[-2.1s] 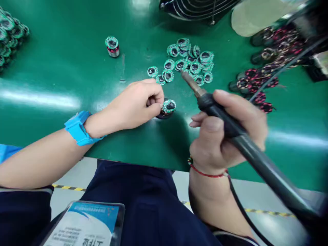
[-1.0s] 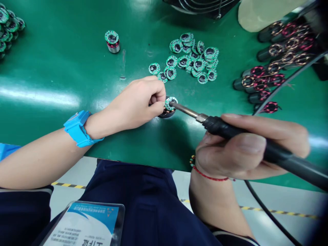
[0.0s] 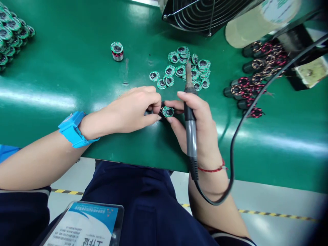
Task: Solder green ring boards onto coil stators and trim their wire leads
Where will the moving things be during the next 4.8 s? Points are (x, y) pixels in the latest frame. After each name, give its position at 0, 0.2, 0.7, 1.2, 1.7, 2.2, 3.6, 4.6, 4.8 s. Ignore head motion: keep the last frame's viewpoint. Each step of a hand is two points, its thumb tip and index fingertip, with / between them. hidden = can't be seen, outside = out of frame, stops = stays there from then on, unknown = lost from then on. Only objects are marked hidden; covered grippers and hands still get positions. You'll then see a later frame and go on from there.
soldering iron: (191, 123) (189, 120) (188, 118) (190, 121) (196, 127) hidden (194, 122) (218, 119) (209, 124)
coil stator with green ring board: (167, 112) (168, 111) (168, 111) (169, 111) (170, 112) (169, 112) (169, 112) (179, 108) (177, 113)
left hand: (154, 115)/(155, 116) (158, 119)/(157, 118) (157, 109)/(159, 115) (160, 109)/(160, 114) (159, 109)/(160, 113) (157, 108)/(159, 113) (156, 108)/(158, 114) (176, 110)/(180, 104) (174, 105)/(182, 101)
right hand: (169, 119)/(176, 94) (169, 119)/(174, 96) (166, 119)/(177, 94) (169, 119)/(176, 97) (174, 120)/(177, 102) unknown

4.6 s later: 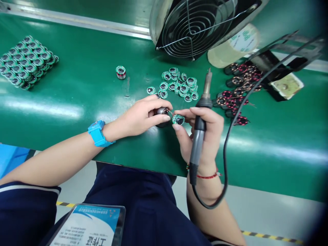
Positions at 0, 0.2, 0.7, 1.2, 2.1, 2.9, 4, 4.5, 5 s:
soldering iron: (200, 125) (193, 129) (181, 127) (190, 128) (242, 115) (181, 119) (177, 121) (188, 122) (190, 124)
coil stator with green ring board: (170, 116) (169, 120) (167, 120) (121, 83) (115, 72) stops
copper-wound coil stator: (219, 102) (219, 102) (219, 102) (219, 102) (210, 111) (167, 119) (164, 117) stops
green ring board: (151, 90) (151, 90) (151, 90) (151, 90) (151, 90) (151, 90) (151, 90) (145, 95) (140, 95)
left hand: (169, 118)/(172, 113) (167, 114)/(174, 111) (166, 117)/(176, 119) (122, 83)/(124, 77) (147, 98)/(150, 92) (169, 130)/(158, 123) (146, 92)/(148, 89) (145, 97)/(150, 93) (140, 100)/(142, 95)
right hand: (172, 127)/(189, 110) (168, 129)/(180, 114) (162, 127)/(169, 109) (167, 129)/(181, 108) (215, 115)/(229, 102) (165, 128)/(165, 108) (164, 123)/(167, 106) (172, 124)/(176, 106) (175, 121)/(178, 106)

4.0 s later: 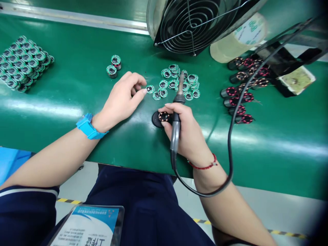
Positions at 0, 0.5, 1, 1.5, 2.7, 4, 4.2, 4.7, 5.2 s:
soldering iron: (177, 121) (188, 123) (190, 125) (178, 112) (186, 117) (180, 119) (180, 119) (222, 142) (215, 144)
green ring board: (150, 89) (143, 94) (138, 94) (155, 109) (164, 116) stops
left hand: (144, 91)/(146, 88) (143, 97)/(149, 92) (139, 99)/(140, 94) (164, 113)/(150, 117) (154, 117)/(157, 113) (158, 114)/(159, 117) (157, 114)/(158, 117) stops
right hand: (164, 123)/(166, 106) (171, 124)/(175, 106) (174, 122)/(177, 106) (151, 121)/(160, 96) (165, 124)/(172, 97) (164, 120)/(168, 101) (165, 121)/(167, 103) (211, 137)/(210, 119) (209, 139)/(202, 122)

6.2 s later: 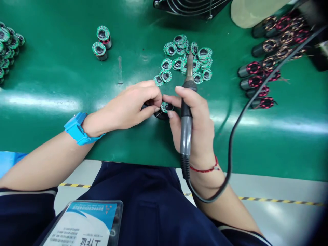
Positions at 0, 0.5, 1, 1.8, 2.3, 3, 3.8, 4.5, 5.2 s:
soldering iron: (187, 116) (190, 124) (202, 131) (238, 143) (210, 126) (187, 112) (193, 126) (253, 140) (242, 141)
left hand: (155, 108)/(157, 110) (163, 107)/(160, 110) (154, 105)/(156, 109) (157, 103)/(156, 109) (152, 104)/(156, 109) (155, 111)/(157, 113) (159, 104)/(160, 110) (159, 103)/(158, 107) (155, 104)/(158, 109)
right hand: (171, 113)/(174, 88) (171, 119)/(173, 98) (184, 116)/(195, 90) (227, 134)/(212, 111) unknown

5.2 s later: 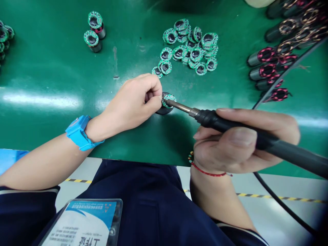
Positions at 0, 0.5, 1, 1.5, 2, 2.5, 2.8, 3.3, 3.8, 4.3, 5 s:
soldering iron: (251, 137) (260, 135) (194, 108) (206, 116) (220, 119) (196, 115) (185, 117) (208, 121) (303, 87) (239, 98) (193, 100)
copper-wound coil stator: (167, 104) (167, 104) (163, 102) (158, 100) (167, 98) (166, 107) (156, 95) (99, 47) stops
green ring board: (169, 100) (169, 101) (170, 100) (176, 104) (182, 109) (170, 105) (158, 92) (98, 43) stops
red-wound coil stator: (271, 83) (271, 83) (271, 83) (271, 83) (271, 83) (271, 83) (271, 83) (271, 83) (270, 83) (204, 102) (165, 106)
left hand: (153, 99)/(156, 103) (155, 98)/(156, 103) (156, 102)/(160, 100) (160, 104)/(161, 103) (174, 99)/(182, 96) (170, 100)/(181, 104) (154, 93)/(157, 84) (97, 48)/outside (136, 76)/(139, 43) (143, 84)/(149, 67) (162, 104)/(158, 103)
right hand: (242, 128)/(225, 102) (232, 126)/(251, 90) (166, 109)/(179, 79) (172, 114)/(193, 87) (175, 119)/(208, 97) (165, 114)/(176, 90) (160, 117)/(166, 89) (188, 111)/(193, 87) (256, 94)/(277, 72) (195, 110)/(226, 82) (160, 116)/(173, 80)

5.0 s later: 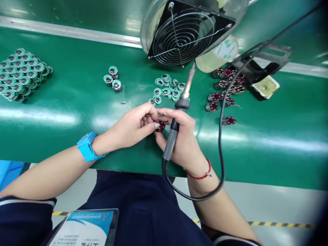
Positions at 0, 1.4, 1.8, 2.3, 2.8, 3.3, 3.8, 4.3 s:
soldering iron: (176, 123) (180, 129) (177, 128) (182, 128) (173, 129) (186, 127) (185, 129) (181, 131)
left hand: (157, 124)/(155, 123) (153, 122)/(156, 122) (153, 119)/(152, 122) (149, 109)/(150, 112) (156, 122)/(156, 124) (158, 108)/(151, 116) (150, 100)/(144, 110) (151, 107)/(145, 113)
right hand: (156, 133)/(164, 112) (157, 134)/(173, 114) (153, 134)/(168, 114) (155, 132)/(174, 114) (152, 134)/(166, 114) (159, 128)/(180, 111) (159, 132)/(178, 113) (156, 132)/(169, 116)

